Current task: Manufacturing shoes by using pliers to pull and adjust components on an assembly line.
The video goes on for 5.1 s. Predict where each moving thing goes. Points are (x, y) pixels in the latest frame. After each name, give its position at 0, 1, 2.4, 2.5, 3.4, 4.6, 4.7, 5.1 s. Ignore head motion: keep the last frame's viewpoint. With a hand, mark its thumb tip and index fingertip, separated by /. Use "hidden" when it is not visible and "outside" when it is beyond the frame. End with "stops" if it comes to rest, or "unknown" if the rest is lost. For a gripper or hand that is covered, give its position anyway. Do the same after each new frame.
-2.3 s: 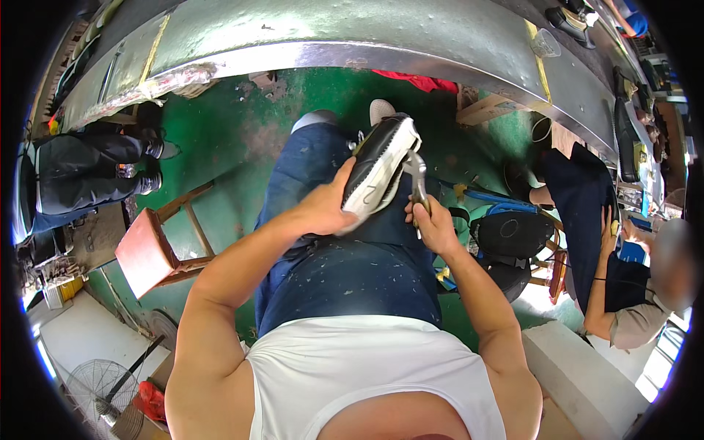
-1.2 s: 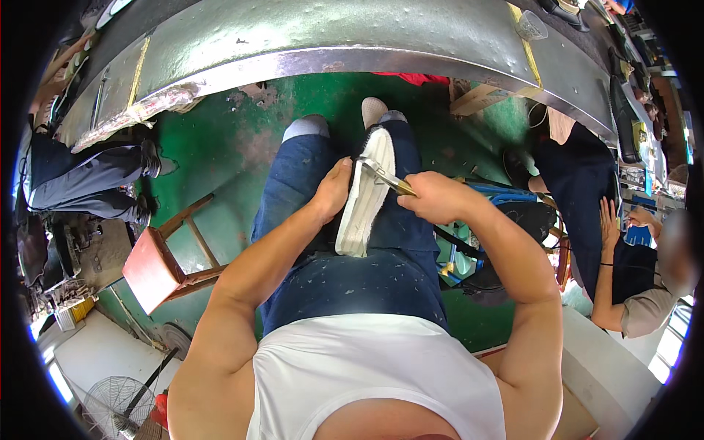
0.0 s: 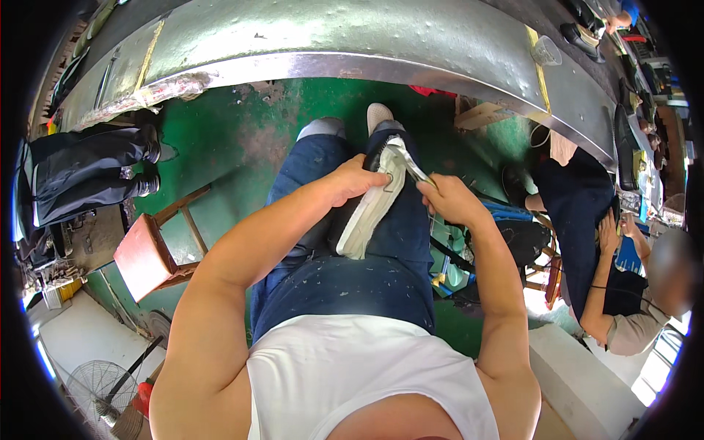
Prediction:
metal lasting pliers: (414, 167) (394, 228) (394, 198) (399, 177) (418, 191) (404, 206) stops
black shoe with white laces: (372, 196) (372, 199) (376, 191) (376, 190) (317, 75) (326, 2) outside outside
left hand: (390, 173)/(374, 160) (391, 183)/(377, 165) (361, 239)/(349, 178) (367, 238)/(351, 180) (266, 59)/(337, 59) outside outside outside
right hand: (419, 185)/(428, 196) (403, 247)/(412, 233) (403, 221)/(409, 220) (410, 197)/(413, 204) (425, 198)/(431, 198) (464, 67)/(481, 39) (466, 69)/(482, 43) (467, 74)/(482, 45)

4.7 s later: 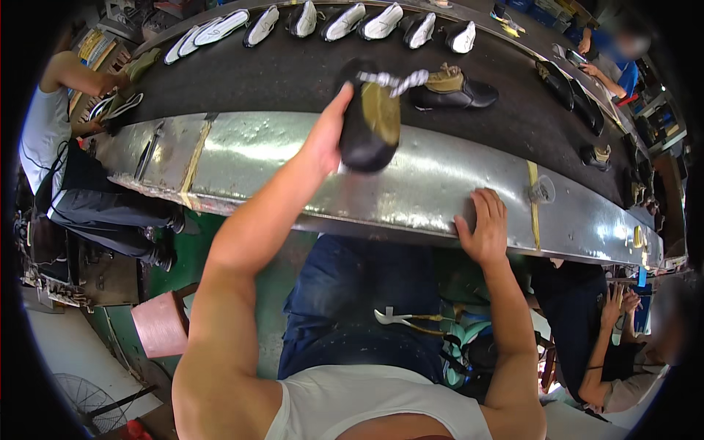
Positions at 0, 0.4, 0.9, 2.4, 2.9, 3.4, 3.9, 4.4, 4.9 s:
metal lasting pliers: (405, 320) (405, 320) hidden (408, 341) (392, 313) (386, 301) (389, 298) (400, 301) (395, 266)
black shoe with white laces: (368, 115) (400, 76) (409, 92) (409, 92) (409, 92) (409, 92) (409, 92) (409, 92) hidden
black shoe with white insole: (303, 19) (303, 19) (311, 16) (374, 335) (354, 360) (344, 354) (343, 353) (344, 348) (348, 335)
left hand: (348, 84)/(377, 94) (389, 45)/(385, 53) (297, 23)/(275, 37) (412, 303)/(413, 270) (359, 303)/(360, 271) (348, 294)/(352, 273) (344, 299)/(354, 279) (352, 292)/(353, 271) (343, 311)/(339, 278)
right hand: (461, 218)/(476, 194) (462, 223)/(476, 197) (458, 233)/(473, 206) (422, 376)/(422, 353) (385, 362)/(377, 352) (377, 343)/(370, 341) (389, 335)/(394, 325) (392, 346)/(397, 340) (371, 308)/(387, 298)

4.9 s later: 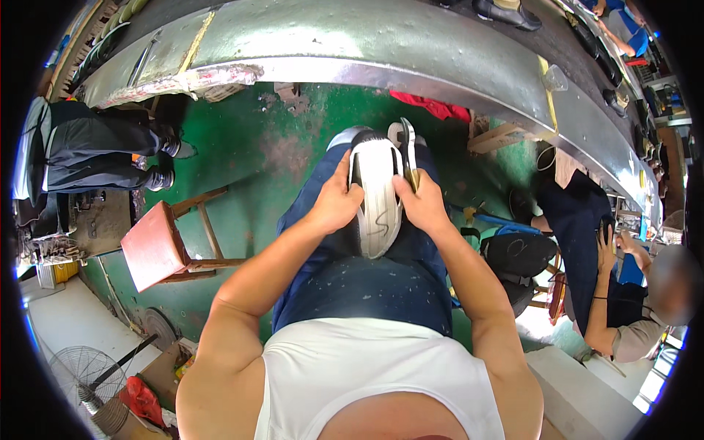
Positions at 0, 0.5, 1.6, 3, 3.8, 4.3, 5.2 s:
metal lasting pliers: (410, 156) (442, 204) (405, 216) (412, 202) (436, 213) (427, 202) (423, 201)
black shoe with white insole: (375, 195) (404, 203) (397, 189) (401, 193) stops
left hand: (361, 186)/(355, 152) (380, 214)/(398, 179) (370, 179)/(370, 175) (384, 229)/(374, 184) (394, 189)/(392, 176) (391, 189)/(386, 188) (404, 204)/(392, 169)
right hand: (393, 180)/(409, 174) (426, 216)/(422, 208) (419, 239)/(422, 217) (418, 220)/(424, 219) (440, 240)/(438, 229) (434, 235)/(429, 228) (430, 224)/(428, 220)

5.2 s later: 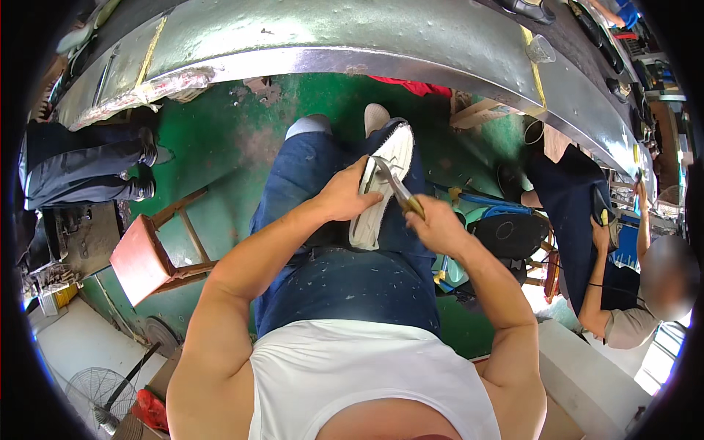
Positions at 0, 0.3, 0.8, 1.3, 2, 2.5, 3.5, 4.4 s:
metal lasting pliers: (399, 189) (407, 185) (393, 184) (398, 197) (407, 164) (379, 212) (385, 236) (408, 230)
left hand: (379, 195)/(365, 156) (381, 197)/(364, 156) (355, 154)/(374, 165) (373, 158)/(376, 156) (380, 165)/(379, 161) (384, 170)/(382, 167) (378, 181)/(364, 158) (371, 239)/(348, 175)
right hand: (409, 214)/(407, 209) (422, 213)/(423, 203) (402, 204)/(413, 201) (401, 212)/(390, 220) (409, 185)/(417, 197) (410, 232)/(411, 210) (408, 251)/(407, 238) (416, 255)/(419, 253)

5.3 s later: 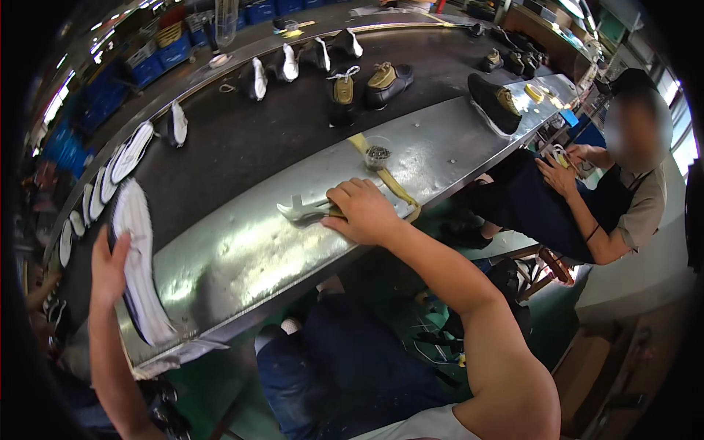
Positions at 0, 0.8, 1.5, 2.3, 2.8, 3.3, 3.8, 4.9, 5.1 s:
metal lasting pliers: (313, 210) (316, 224) (323, 206) (372, 330) (376, 320) (343, 347) (319, 349) (343, 385) (336, 388)
black shoe with white insole: (137, 262) (138, 385) stops
black shoe with white insole: (176, 123) (178, 123) (178, 203) (355, 380) (349, 374) (333, 387) (330, 379) (326, 389) (323, 384)
left hand: (121, 238)/(108, 225) (178, 128)/(169, 142) (177, 250)/(185, 236) (376, 362)/(355, 338) (362, 356)/(346, 329) (322, 397)/(301, 363) (313, 391)/(295, 360) (297, 376)/(285, 352) (298, 374)/(285, 349)
right hand: (327, 222)/(333, 200) (338, 233)/(336, 204) (340, 215)/(341, 191) (376, 362)/(375, 330) (373, 356)/(373, 332) (351, 377)/(339, 357) (339, 375)/(325, 354) (348, 399)/(346, 395) (341, 396)/(335, 399)

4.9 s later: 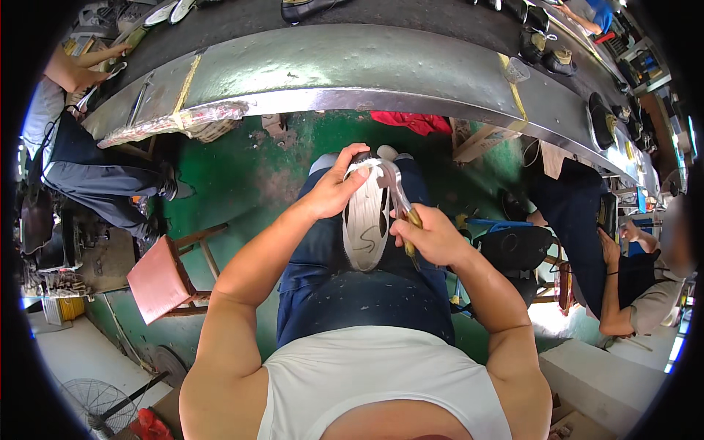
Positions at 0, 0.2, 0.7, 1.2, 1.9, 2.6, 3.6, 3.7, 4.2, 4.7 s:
metal lasting pliers: (401, 203) (399, 199) (383, 191) (413, 229) (429, 163) (413, 233) (408, 209) (411, 213) (415, 190) (407, 204)
black shoe with white insole: (366, 214) (366, 209) (359, 212) (362, 205) (389, 201) (397, 210) stops
left hand: (368, 170)/(369, 148) (367, 171)/(368, 147) (352, 170)/(354, 151) (358, 190)/(360, 162) (370, 215)/(364, 187) (380, 237)/(376, 197) (375, 201)/(377, 187) (380, 206)/(383, 184) (394, 219)/(405, 192) (376, 224)/(366, 203)
right hand: (399, 219)/(392, 221) (399, 208)/(387, 212) (385, 208)/(391, 202) (415, 249)/(411, 236) (397, 203)/(417, 181) (426, 251)/(425, 233) (417, 230)/(423, 216) (414, 231)/(420, 220) (417, 203)/(428, 204) (409, 221)/(414, 218)

